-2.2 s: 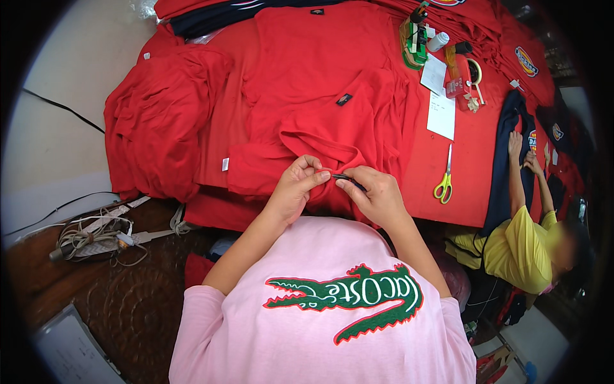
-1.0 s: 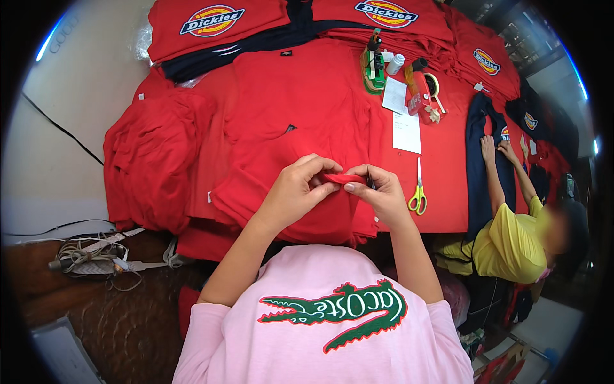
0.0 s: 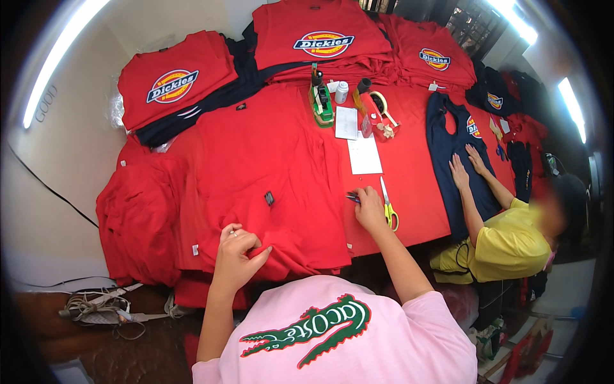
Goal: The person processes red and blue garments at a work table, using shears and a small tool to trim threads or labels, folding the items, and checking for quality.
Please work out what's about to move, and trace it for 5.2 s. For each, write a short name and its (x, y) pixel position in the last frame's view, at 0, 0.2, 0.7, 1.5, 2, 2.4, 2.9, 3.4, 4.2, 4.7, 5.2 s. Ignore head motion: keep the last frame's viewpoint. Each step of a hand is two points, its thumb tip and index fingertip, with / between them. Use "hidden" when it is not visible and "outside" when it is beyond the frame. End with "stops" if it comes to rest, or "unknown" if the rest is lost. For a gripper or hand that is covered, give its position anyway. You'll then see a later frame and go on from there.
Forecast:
red sleeveless shirt: (273, 235) (265, 240) (269, 211) (271, 211) (266, 222) (254, 240) (254, 249) (265, 243) (266, 247) (281, 258) (282, 244)
small piece of masking tape: hidden hidden hidden (408, 139) (286, 202) (279, 214) (271, 227) hidden hidden hidden hidden
left hand: (267, 249)/(254, 251) (259, 249)/(248, 251) (266, 216)/(271, 213) (272, 207)/(276, 197) (273, 221)/(275, 202) (264, 231)/(269, 209) (256, 234)/(263, 208) (214, 249)/(208, 239) (183, 232)/(233, 218) (160, 297)/(227, 267) (123, 244)/(161, 222)
right hand: (359, 203)/(357, 191) (359, 175)/(360, 165) (397, 124)/(399, 125) (408, 136)/(414, 131) (289, 200)/(293, 186) (270, 212)/(266, 202) (272, 235)/(267, 218) (323, 242)/(332, 234) (346, 226)/(330, 222) (431, 229)/(387, 203) (411, 166)/(386, 160)

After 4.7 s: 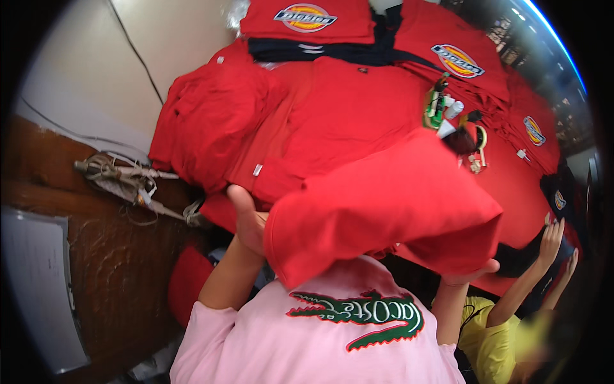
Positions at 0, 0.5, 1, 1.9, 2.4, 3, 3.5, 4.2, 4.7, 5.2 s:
red sleeveless shirt: (379, 211) (396, 199) (400, 171) (344, 194) (338, 203) (335, 204) (341, 179) (353, 122) (351, 98) (302, 197)
left hand: (217, 191)/(318, 194) (218, 114)/(279, 115) outside (268, 264)/(270, 265) (264, 274)/(266, 272) (272, 281)/(274, 276) (263, 177)/(267, 169) (283, 144)/(280, 142) (225, 79)/(223, 71) (142, 202)/(142, 185)
right hand: (490, 257)/(472, 215) (502, 197)/(488, 180) (542, 91)/(525, 73) (391, 282)/(390, 274) (397, 281)/(395, 278) (397, 289)/(394, 286) (436, 192)/(432, 188) (411, 162)/(410, 164) (483, 114)/(475, 111) (461, 97)/(453, 88)

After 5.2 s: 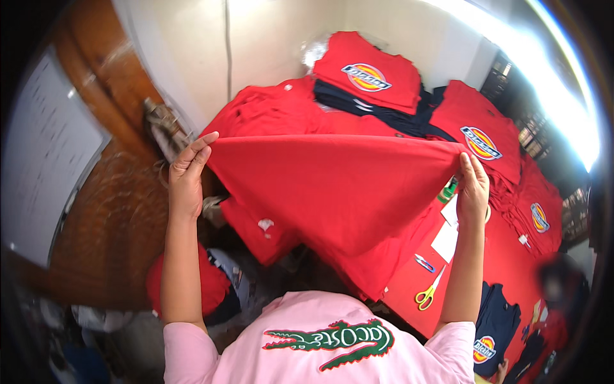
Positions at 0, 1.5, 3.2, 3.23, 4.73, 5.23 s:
red sleeveless shirt: (331, 187) (224, 221) (209, 240) stops
red sleeveless shirt: (379, 254) (379, 254) (379, 254) (379, 254) (372, 181) (375, 175)
left hand: (204, 148)/(211, 136) (204, 272)/(208, 268) (265, 218)/(266, 206) (266, 214)/(270, 200) (302, 169)/(303, 170) (323, 167)/(322, 163)
right hand: (465, 160)/(461, 152) (217, 218)/(219, 221) (381, 306)/(389, 299) (376, 306)/(384, 297) (423, 257)/(423, 254) (414, 234)/(417, 232)

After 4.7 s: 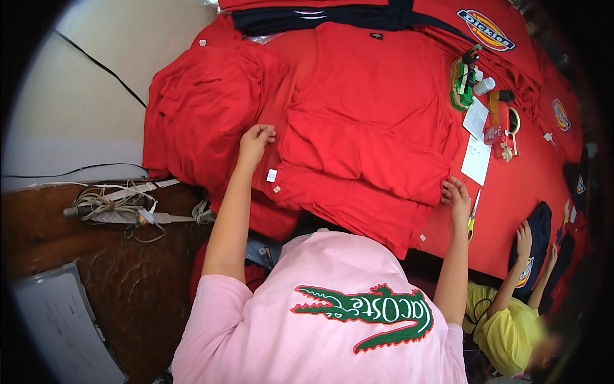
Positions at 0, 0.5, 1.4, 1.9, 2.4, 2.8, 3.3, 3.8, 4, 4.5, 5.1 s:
red sleeveless shirt: (369, 120) (370, 115) (378, 115) (376, 124) (371, 124) (375, 126) (375, 120) (386, 120) (388, 126) (393, 130) (377, 139)
left hand: (271, 128)/(273, 126) (295, 117)/(291, 112) (337, 103)/(326, 123) (343, 109)/(341, 115) (326, 101)/(331, 114) (318, 97)/(323, 110) (305, 124)/(300, 102) (356, 156)/(349, 153) (352, 166)/(346, 161) (347, 185)/(343, 176) (283, 216)/(274, 207)
right hand: (453, 183)/(451, 177) (438, 161)/(441, 158) (411, 159)/(406, 152) (388, 169)/(383, 177) (394, 178)/(395, 192) (371, 212)/(382, 205) (418, 211)/(423, 209) (431, 179)/(430, 172) (445, 179)/(442, 163) (479, 190)/(457, 163) (432, 238)/(435, 236)

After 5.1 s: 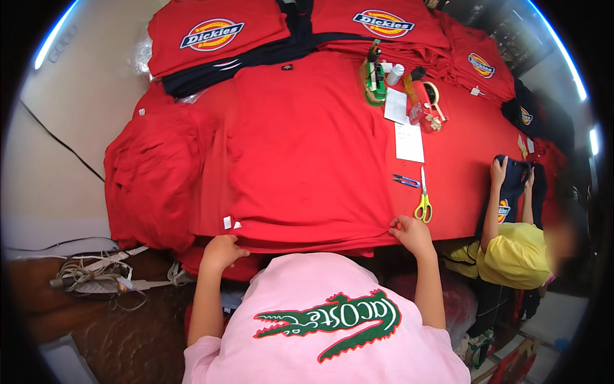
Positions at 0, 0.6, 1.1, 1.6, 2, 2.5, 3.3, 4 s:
red sleeveless shirt: (307, 158) (304, 160) (304, 194) (307, 186) (307, 190) (293, 185) (309, 177) (311, 177)
left hand: (247, 254)/(238, 249) (243, 234)/(252, 213) (241, 294)/(237, 290) (232, 207)/(227, 205) (223, 203)/(220, 210) (230, 215)/(222, 210) (257, 127)/(248, 129) (243, 127)/(241, 128)
right hand: (393, 228)/(395, 225) (385, 218)/(388, 207) (380, 292)/(378, 290) (383, 205)/(388, 204) (394, 205)/(401, 201) (349, 228)/(346, 222) (369, 117)/(369, 126) (383, 119)/(377, 125)

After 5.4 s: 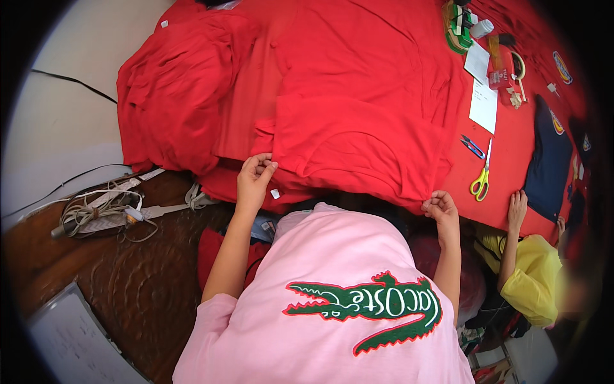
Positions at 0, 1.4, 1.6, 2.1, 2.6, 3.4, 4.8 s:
red sleeveless shirt: (355, 154) (356, 149) (360, 150) (358, 148) (348, 148) (362, 114) (363, 92)
left hand: (273, 164)/(271, 158) (363, 131)/(365, 128) (363, 131)/(366, 128) (361, 137)/(364, 133) (239, 140)/(241, 138) (275, 120)/(265, 100) (335, 175)/(338, 152)
right hand: (427, 204)/(432, 193) (387, 147)/(379, 139) (401, 153)/(396, 148) (472, 206)/(473, 203) (423, 195)/(425, 195) (453, 136)/(460, 126) (370, 186)/(371, 176)

